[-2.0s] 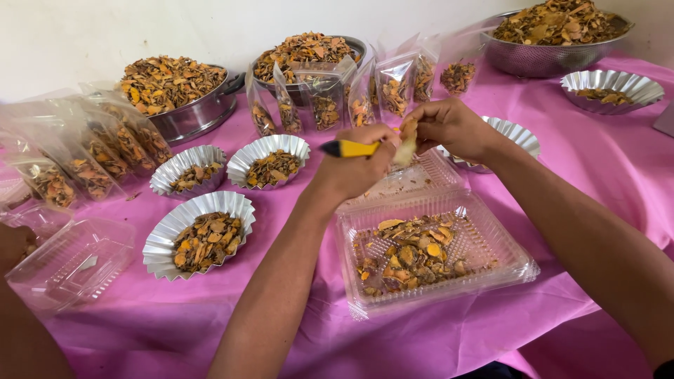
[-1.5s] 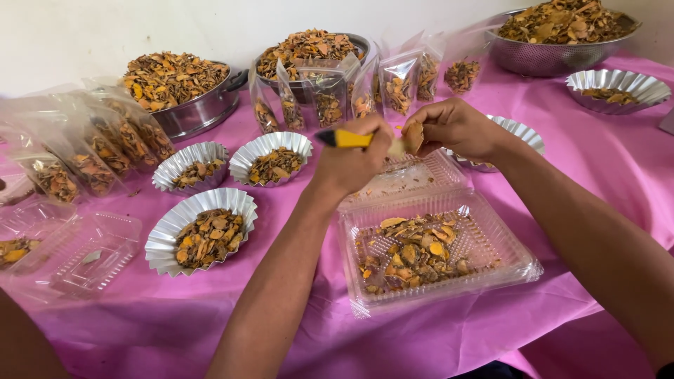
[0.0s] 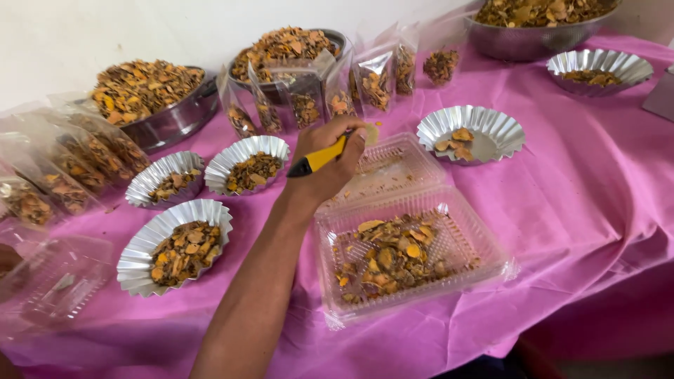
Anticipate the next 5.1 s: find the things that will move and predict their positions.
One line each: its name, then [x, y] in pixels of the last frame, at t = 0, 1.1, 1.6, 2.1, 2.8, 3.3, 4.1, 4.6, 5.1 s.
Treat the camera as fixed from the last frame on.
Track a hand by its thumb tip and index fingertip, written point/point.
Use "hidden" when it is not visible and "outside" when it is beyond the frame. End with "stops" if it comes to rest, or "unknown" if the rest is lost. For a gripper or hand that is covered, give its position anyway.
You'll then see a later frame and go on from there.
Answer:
tan dried root slice: hidden hidden hidden hidden [372, 223] [406, 202] [383, 124] [380, 117] [385, 110]

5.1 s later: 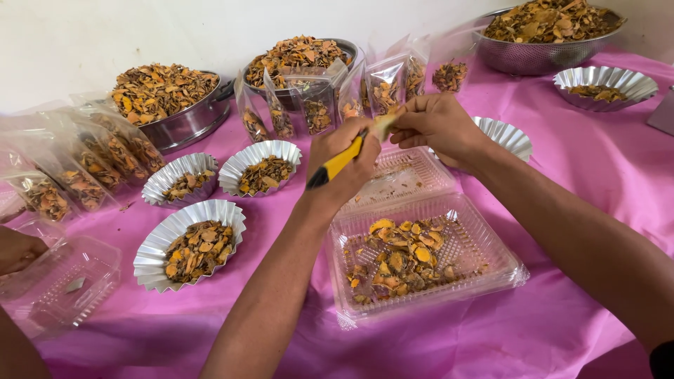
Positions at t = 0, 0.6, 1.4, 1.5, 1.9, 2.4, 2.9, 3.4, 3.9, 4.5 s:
yellow-handled brush: [351, 153] [336, 148] [318, 130] [314, 127] [316, 130] [322, 139] [329, 143] [330, 146] [333, 147] [336, 147]
tan dried root slice: [395, 118] [387, 126] [377, 153] [378, 149] [449, 120] [404, 189] [526, 179] [531, 129] [486, 144] [486, 144]
left hand: [377, 138]/[381, 135] [368, 134]/[369, 129] [342, 133]/[349, 141] [340, 133]/[347, 141] [341, 127]/[342, 146] [347, 130]/[349, 143] [351, 134]/[350, 147] [352, 136]/[352, 148] [356, 137]/[359, 141] [358, 140]/[361, 145]
right hand: [394, 120]/[395, 122] [392, 126]/[392, 123] [388, 144]/[381, 142] [388, 144]/[382, 142] [452, 118]/[448, 118] [407, 184]/[403, 184] [521, 184]/[537, 182] [547, 134]/[540, 140] [387, 220]/[384, 218] [383, 217]/[374, 219]

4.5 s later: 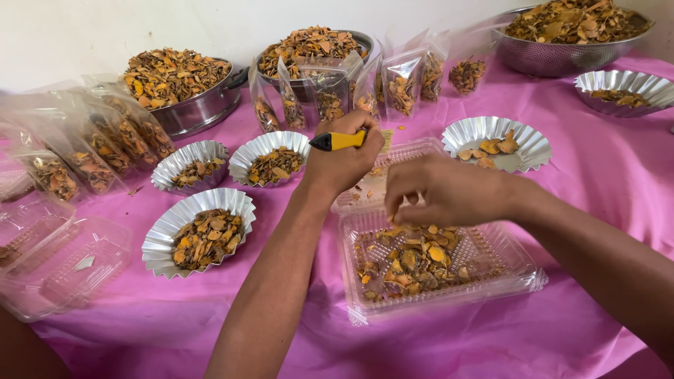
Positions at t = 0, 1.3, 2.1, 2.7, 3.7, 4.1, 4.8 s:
yellow-handled brush: [353, 140] [339, 133] [333, 126] [348, 136] [356, 146] [353, 145] [369, 152]
long orange dried root slice: [393, 230] [407, 129] [408, 127] [413, 126] hidden hidden hidden
small brown dried root piece: hidden [434, 189] [434, 189] [434, 189] [430, 192] [421, 147] [414, 131]
left hand: [376, 133]/[378, 139] [380, 127]/[385, 133] [370, 115]/[384, 121] [381, 123]/[389, 130] [384, 136]/[388, 143] [383, 132]/[387, 139] [396, 130]/[402, 134]
right hand: [398, 214]/[389, 215] [412, 125]/[411, 123] [416, 121]/[413, 118] [416, 122]/[415, 119] [435, 190]/[434, 189] [430, 154]/[429, 149] [418, 128]/[416, 123]

